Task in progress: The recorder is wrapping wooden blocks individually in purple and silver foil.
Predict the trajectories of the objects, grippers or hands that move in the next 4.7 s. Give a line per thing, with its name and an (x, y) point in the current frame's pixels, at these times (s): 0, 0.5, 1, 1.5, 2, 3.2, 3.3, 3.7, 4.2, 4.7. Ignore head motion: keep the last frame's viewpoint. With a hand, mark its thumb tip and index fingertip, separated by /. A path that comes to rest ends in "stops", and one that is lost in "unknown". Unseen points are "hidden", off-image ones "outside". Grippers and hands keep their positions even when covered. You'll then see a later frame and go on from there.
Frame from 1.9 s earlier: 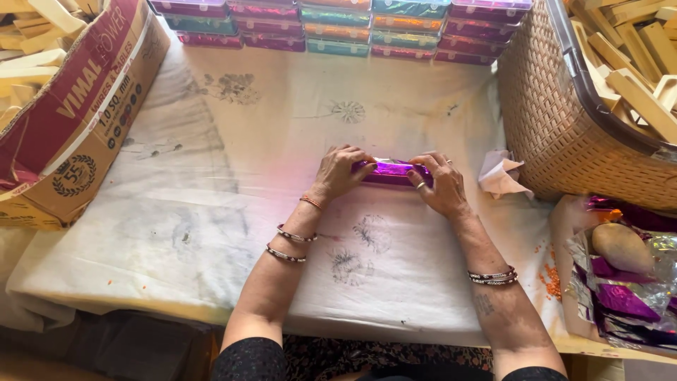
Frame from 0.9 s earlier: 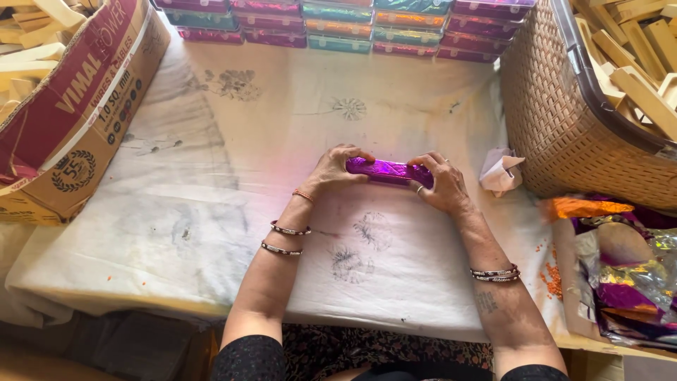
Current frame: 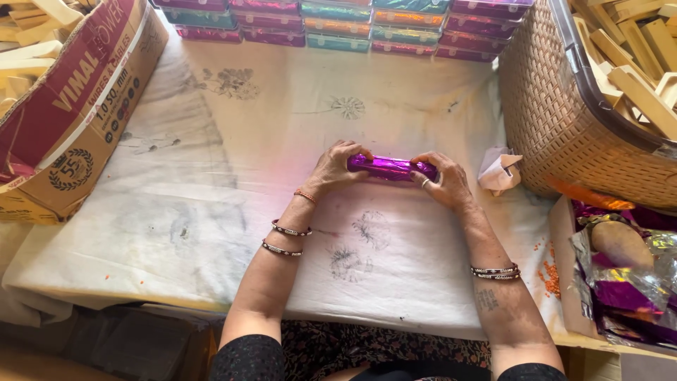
purple foil-wrapped block: (391, 168) (389, 163) (390, 158) (388, 157) (388, 157) (499, 107) (506, 112) stops
left hand: (366, 175)/(370, 158) (364, 158)/(367, 151) (365, 165)/(369, 149) (360, 155)/(364, 145) (358, 148)/(360, 139) (359, 160)/(362, 149) (360, 160)/(363, 149) (359, 157)/(362, 150) (363, 154)/(360, 150) (624, 276)/(623, 272)
right hand: (412, 174)/(415, 161) (429, 177)/(414, 152) (424, 165)/(421, 146) (419, 174)/(412, 151) (413, 173)/(414, 150) (489, 131)/(509, 132) (502, 142)/(520, 136) (665, 231)/(668, 226) (613, 247)/(643, 221) (612, 253)/(638, 217)

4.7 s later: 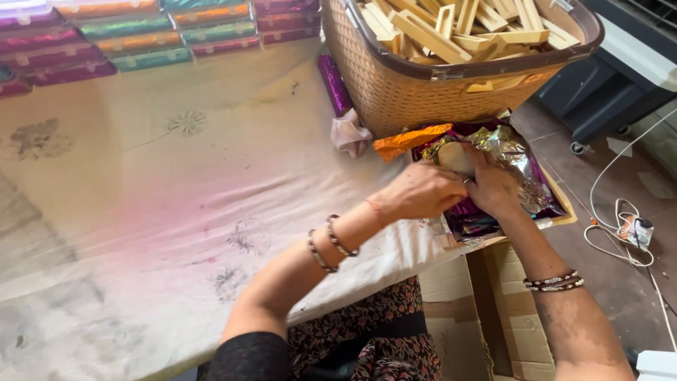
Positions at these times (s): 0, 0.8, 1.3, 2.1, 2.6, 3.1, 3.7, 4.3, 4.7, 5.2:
left hand: (459, 197)/(459, 193) (387, 192)/(388, 159) (362, 198)/(362, 182) (360, 203)/(359, 185) stops
right hand: (461, 178)/(468, 141) (459, 173)/(472, 143) (463, 41)/(474, 25) (446, 24)/outside (446, 12)/outside (461, 24)/(465, 30) (468, 31)/(483, 7) (443, 39)/(441, 19) (459, 38)/(471, 21) (459, 52)/(457, 23)

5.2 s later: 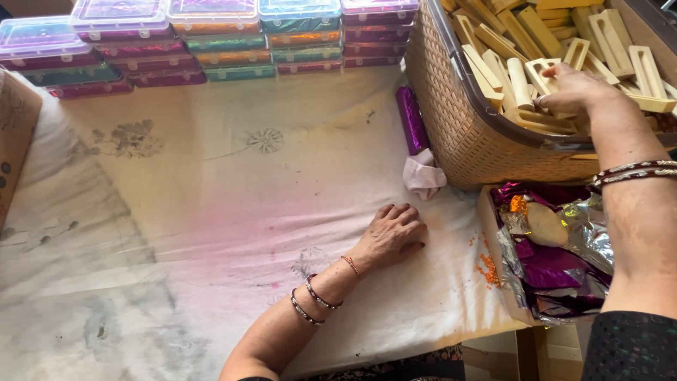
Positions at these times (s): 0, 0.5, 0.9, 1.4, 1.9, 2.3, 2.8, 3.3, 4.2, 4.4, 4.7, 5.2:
pale pink wiping cloth: (423, 175) (423, 175) (423, 175) (423, 175) (421, 170) (424, 181) (374, 187) (308, 195) (325, 193) (372, 168) (329, 186) (367, 183)
grooved wooden block: (544, 76) (535, 62) (585, 24) (322, 169) (321, 166) (321, 166) (303, 201) (249, 316) stops
grooved wooden block: hidden (541, 72) (596, 29) (320, 186) (319, 190) (319, 190) (325, 191) (349, 198) (348, 210) stops
left hand: (419, 246)/(423, 228) (418, 247)/(422, 229) (419, 247)/(421, 230) (418, 246)/(425, 231) (415, 241)/(415, 228) (384, 201)/(372, 178) (305, 191)/(297, 174) (330, 210)/(322, 195) (338, 217)/(311, 166) (337, 221)/(315, 168) (340, 218)/(319, 189) (338, 218)/(320, 200)
right hand: (548, 105)/(549, 73) (566, 102)/(568, 59) (597, 32)/(599, 8) (338, 189)/(332, 162) (400, 172)/(410, 159) (402, 178)/(410, 161) (421, 174)/(413, 165) (325, 212)/(318, 190) (339, 210)/(332, 188) (381, 167)/(380, 166) (351, 191)/(349, 186) (382, 180)/(378, 177)

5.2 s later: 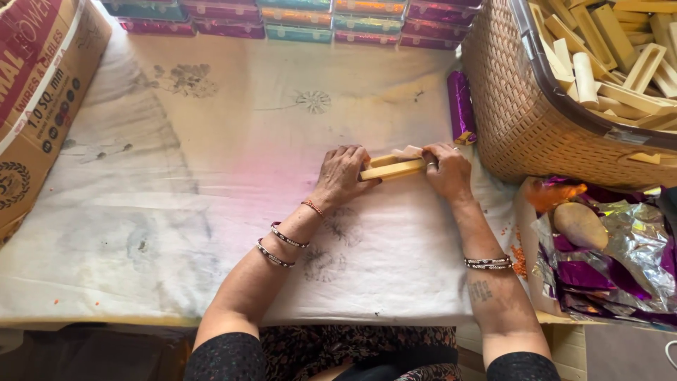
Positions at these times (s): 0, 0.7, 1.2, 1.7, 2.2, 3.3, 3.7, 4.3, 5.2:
pale pink wiping cloth: (413, 152) (410, 159) (376, 160) (420, 139) (413, 139) (416, 145) (370, 166) (370, 166) (422, 148)
left hand: (379, 182)/(365, 162) (374, 177)/(366, 159) (368, 169)/(366, 162) (376, 182)/(369, 164) (377, 174)/(368, 162) (383, 174)/(373, 165) (371, 175)/(371, 169) (379, 189)/(374, 169) (381, 182)/(377, 163)
right hand: (425, 155)/(422, 151) (424, 163)/(420, 157) (391, 171)/(387, 162) (433, 148)/(434, 141) (421, 148)/(420, 139) (416, 153)/(425, 147) (384, 170)/(383, 160) (376, 173)/(382, 164) (426, 154)/(430, 145)

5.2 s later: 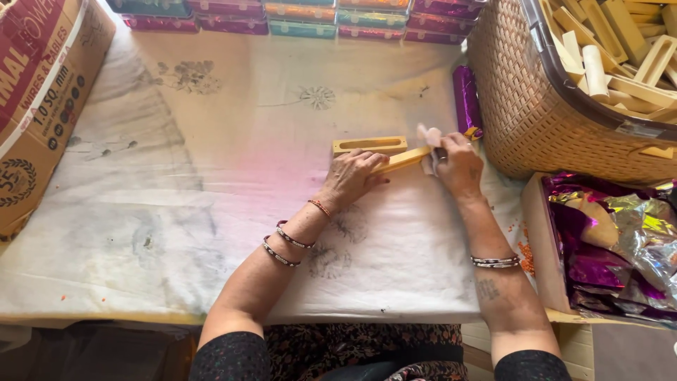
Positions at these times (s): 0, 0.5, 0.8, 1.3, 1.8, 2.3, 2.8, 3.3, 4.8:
pale pink wiping cloth: (431, 144) (402, 153) (438, 139) (438, 149) (436, 147) (380, 159) (415, 130) (439, 131) (411, 136)
grooved wooden block: (369, 145) (369, 145) (375, 144) (406, 151) (343, 118) (408, 161) (397, 166) (401, 163) (395, 168)
grooved wooden block: (400, 161) (393, 169) (401, 167) (413, 158) (352, 127) (346, 134) stops
left hand: (388, 179)/(384, 160) (386, 187)/(376, 167) (376, 154)/(367, 140) (395, 177)/(394, 155) (340, 142)/(333, 124) (378, 169)/(377, 151) (387, 187)/(376, 164) (387, 176)/(374, 168) (379, 161)/(374, 163)
right hand: (433, 150)/(437, 142) (402, 162)/(408, 154) (434, 144)/(444, 144) (442, 152)/(443, 143) (440, 148)/(441, 149) (382, 173)/(385, 153) (415, 148)/(422, 141) (433, 142)/(444, 138) (412, 149)/(418, 139)

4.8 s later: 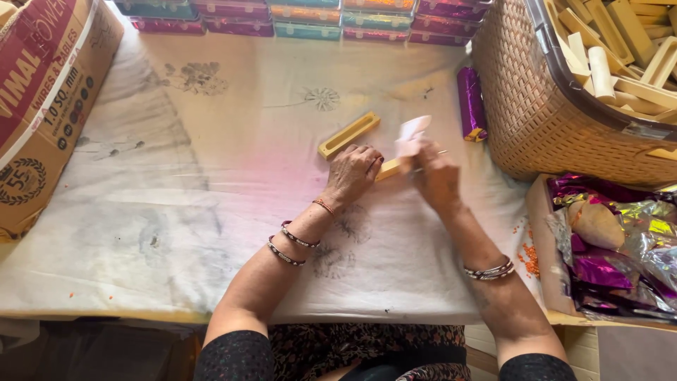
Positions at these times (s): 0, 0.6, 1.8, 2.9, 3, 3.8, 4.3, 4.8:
pale pink wiping cloth: (413, 135) (435, 128) (443, 135) (388, 160) (401, 153) (439, 141) (466, 159) (471, 167)
grooved wooden block: (396, 167) (400, 161) (400, 156) (391, 173) (391, 171) (384, 145) (404, 171) (396, 169)
grooved wooden block: (349, 135) (349, 135) (349, 135) (378, 136) (379, 136) (379, 132) (404, 156) (395, 153)
left hand: (381, 160)/(375, 162) (389, 181)/(388, 163) (379, 162)/(371, 158) (385, 181)/(385, 142) (385, 181)/(385, 143) (364, 159)/(359, 142) (381, 182)/(378, 171) (369, 180)/(369, 170)
right hand: (414, 148)/(419, 138) (432, 144)/(441, 141) (437, 146)/(444, 144) (392, 173)/(394, 158) (402, 164)/(407, 155) (437, 147)/(451, 137) (435, 148)/(437, 141) (421, 150)/(419, 140)

